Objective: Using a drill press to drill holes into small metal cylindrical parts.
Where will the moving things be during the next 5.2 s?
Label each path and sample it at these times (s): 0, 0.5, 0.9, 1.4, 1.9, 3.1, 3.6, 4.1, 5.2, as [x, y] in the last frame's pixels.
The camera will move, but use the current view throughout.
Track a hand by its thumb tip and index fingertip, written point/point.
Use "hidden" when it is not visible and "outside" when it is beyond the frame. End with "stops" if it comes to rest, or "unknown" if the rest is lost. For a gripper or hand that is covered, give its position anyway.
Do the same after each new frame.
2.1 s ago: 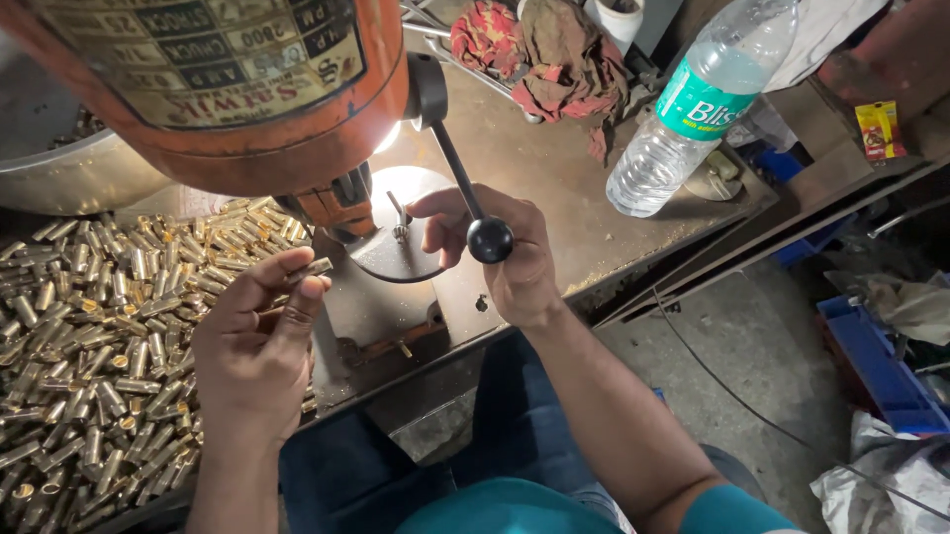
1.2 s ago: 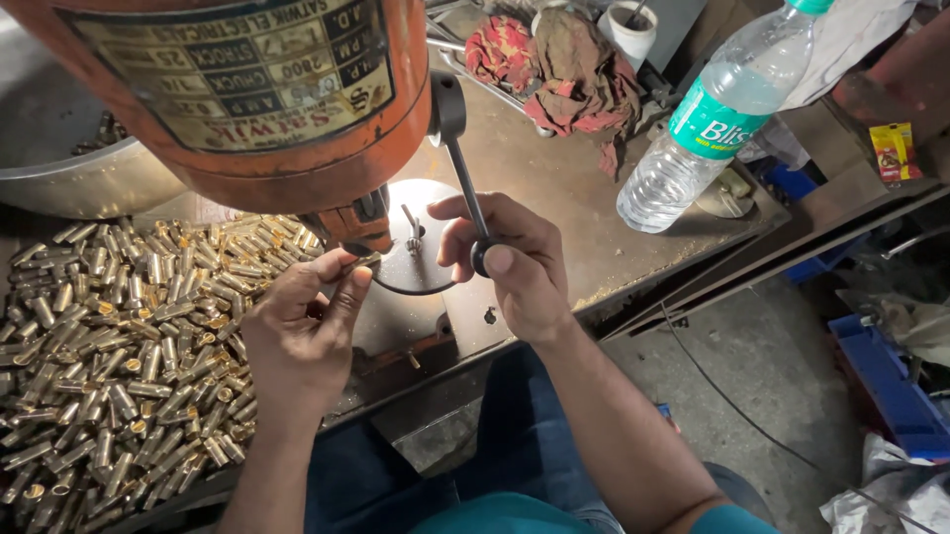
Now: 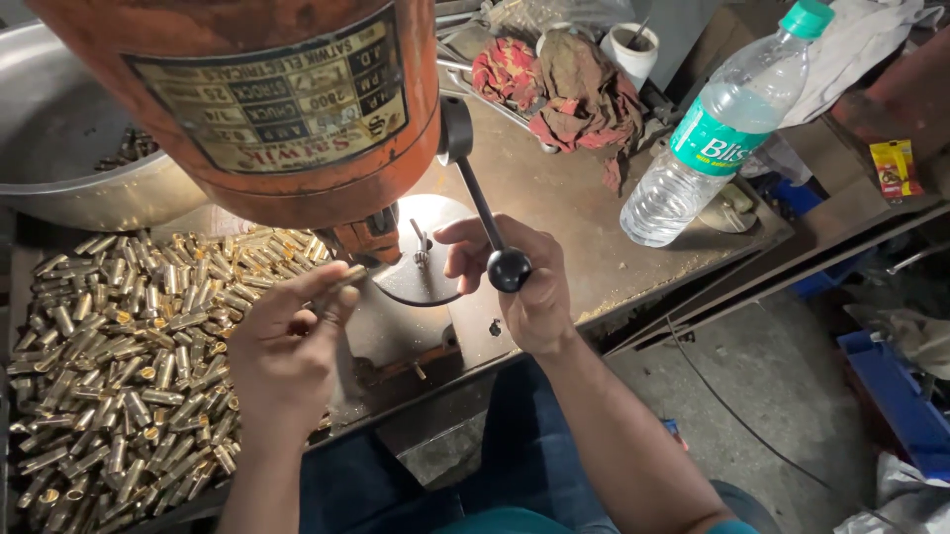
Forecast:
small brass cylinder: hidden hidden hidden [336, 284] [370, 280] [372, 282] [350, 279] hidden hidden
left hand: [353, 293]/[343, 270] [292, 268]/[298, 266] [301, 296]/[310, 290] [343, 296]/[344, 280] [371, 286]/[355, 272] [374, 289]/[359, 274] [354, 285]/[341, 268] [120, 107]/[125, 119] [308, 276]/[307, 273]
right hand: [557, 289]/[452, 236] [557, 295]/[453, 240] [560, 293]/[454, 238] [568, 293]/[453, 242] [549, 299]/[450, 238] [530, 291]/[457, 233] [554, 305]/[456, 230] [550, 302]/[459, 225] [551, 295]/[459, 224]

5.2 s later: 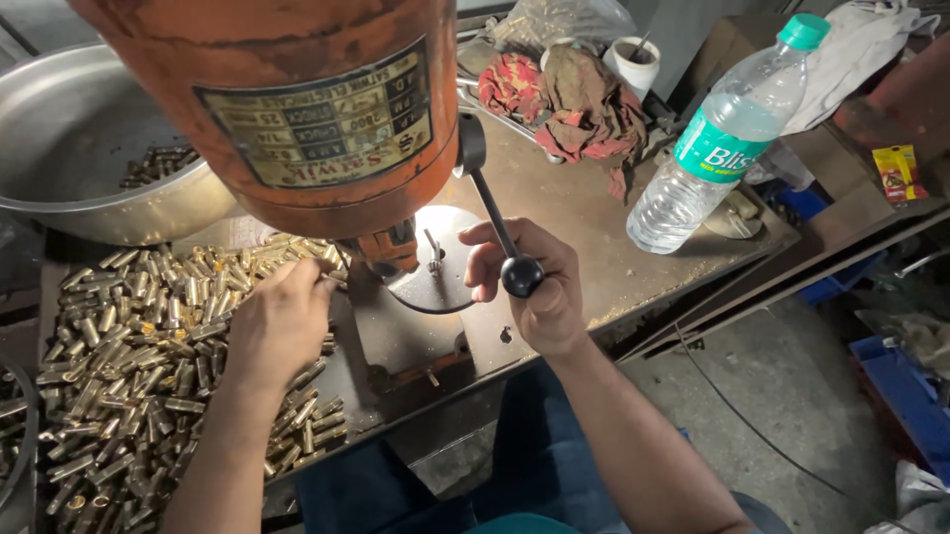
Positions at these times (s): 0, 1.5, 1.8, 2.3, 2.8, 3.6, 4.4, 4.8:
left hand: [325, 287]/[323, 284] [386, 297]/[374, 283] [385, 299]/[373, 285] [381, 305]/[375, 286] [327, 304]/[318, 298] [350, 305]/[338, 298] [386, 291]/[373, 276] [386, 289]/[373, 278]
right hand: [560, 302]/[471, 236] [503, 280]/[469, 245] [496, 276]/[467, 245] [559, 306]/[464, 250] [561, 301]/[467, 244] [558, 299]/[465, 246] [556, 300]/[461, 243] [504, 276]/[465, 241]

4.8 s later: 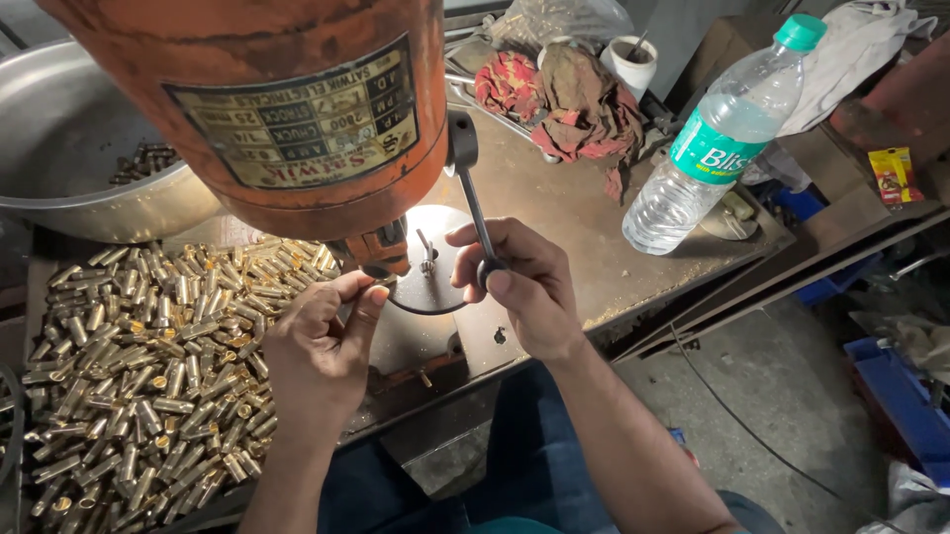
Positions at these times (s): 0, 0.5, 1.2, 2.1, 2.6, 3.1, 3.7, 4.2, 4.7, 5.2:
left hand: [380, 289]/[366, 277] [380, 289]/[368, 276] [255, 289]/[263, 297] [298, 349]/[318, 333] [332, 375]/[311, 356] [357, 304]/[359, 282] [375, 293]/[361, 276] [375, 293]/[362, 279] [374, 299]/[364, 277] [292, 297]/[300, 296]
right hand: [500, 277]/[460, 240] [484, 267]/[455, 237] [551, 305]/[455, 246] [550, 303]/[456, 247] [550, 301]/[456, 248] [553, 303]/[456, 248] [496, 276]/[460, 241] [485, 272]/[456, 239] [551, 303]/[454, 245] [547, 299]/[454, 241]

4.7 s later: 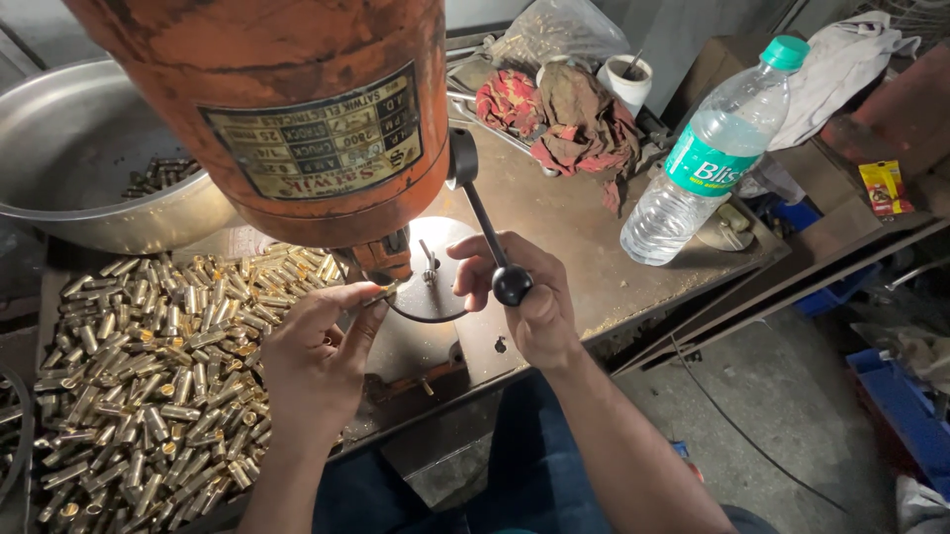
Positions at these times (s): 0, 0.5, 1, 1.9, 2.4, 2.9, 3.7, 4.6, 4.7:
left hand: [381, 306]/[371, 285] [301, 304]/[308, 303] [326, 330]/[315, 315] [381, 300]/[366, 283] [382, 304]/[367, 287] [382, 305]/[368, 288] [267, 300]/[275, 304] [355, 313]/[345, 300] [367, 313]/[360, 294]
right hand: [552, 308]/[459, 253] [548, 304]/[458, 250] [549, 303]/[459, 251] [531, 298]/[460, 250] [496, 285]/[462, 255] [490, 284]/[462, 253] [548, 305]/[461, 249] stops

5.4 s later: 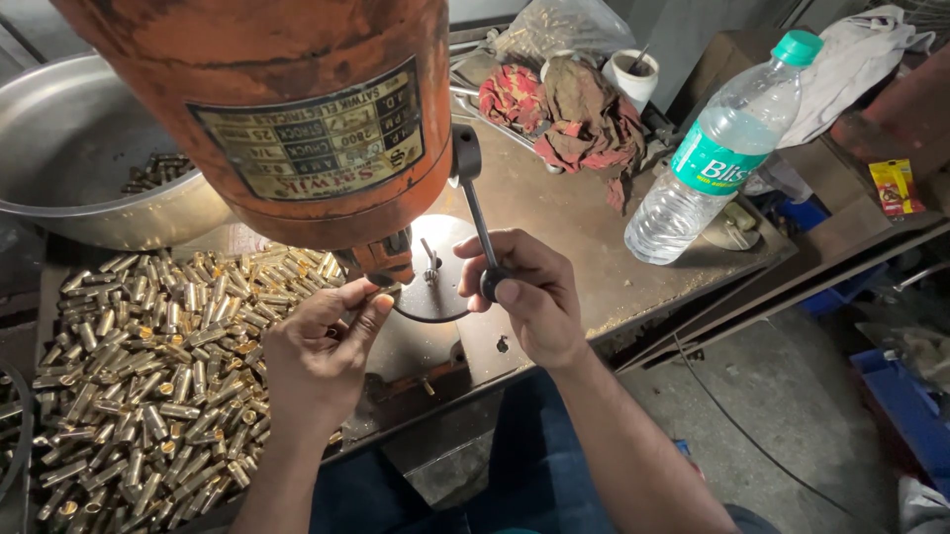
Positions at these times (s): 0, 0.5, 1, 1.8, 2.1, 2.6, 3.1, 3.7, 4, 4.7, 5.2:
left hand: [387, 300]/[372, 282] [386, 302]/[371, 283] [387, 302]/[373, 284] [321, 303]/[310, 288] [303, 320]/[313, 315] [313, 301]/[315, 286] [366, 307]/[357, 274] [384, 300]/[373, 285] [382, 301]/[373, 286] [382, 302]/[373, 286] [231, 278]/[255, 292]
right hand: [507, 287]/[468, 250] [499, 284]/[468, 254] [529, 294]/[463, 252] [557, 307]/[465, 249] [555, 306]/[466, 249] [555, 304]/[464, 249] [564, 307]/[465, 244] [533, 294]/[463, 248] [499, 282]/[467, 252] [531, 294]/[463, 251] [557, 304]/[465, 247]

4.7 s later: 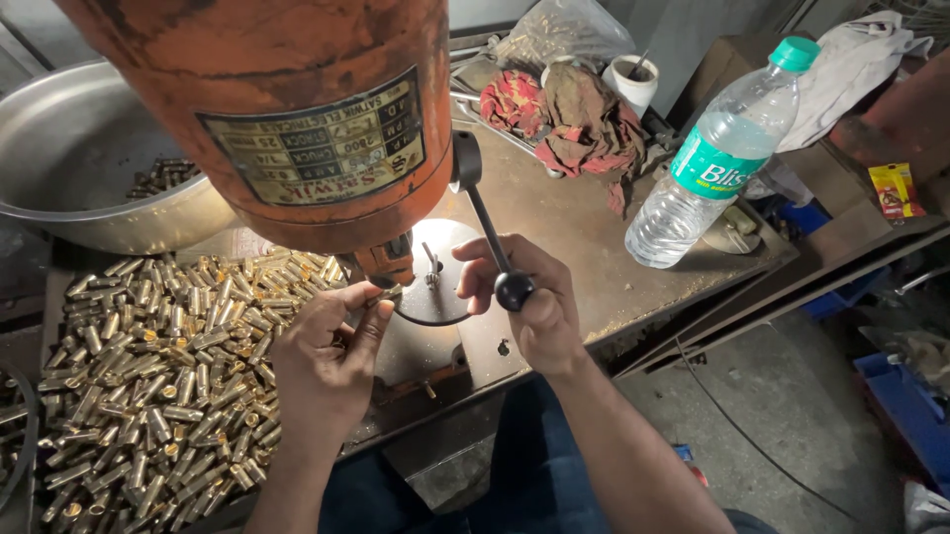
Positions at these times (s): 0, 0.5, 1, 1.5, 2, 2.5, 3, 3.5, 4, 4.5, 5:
small brass cylinder: hidden hidden hidden hidden [357, 302] [384, 292] [385, 297] [385, 298] hidden hidden hidden
handful of brass cylinders: hidden [273, 341] hidden hidden hidden hidden hidden hidden [295, 342] hidden hidden
left hand: [384, 305]/[375, 289] [235, 281]/[259, 295] [333, 278]/[331, 267] [319, 317]/[327, 308] [361, 317]/[354, 294] [387, 300]/[373, 288] [388, 306]/[372, 293] [386, 306]/[372, 294] [297, 281]/[307, 287] [323, 257]/[320, 245] [117, 132]/[109, 150]
right hand: [532, 297]/[464, 254] [557, 307]/[466, 250] [556, 304]/[467, 248] [559, 304]/[468, 250] [561, 308]/[465, 252] [508, 280]/[436, 214] [459, 295]/[433, 224] [469, 294]/[435, 238] [595, 294]/[424, 277] [588, 271]/[425, 274] [589, 265]/[433, 274]

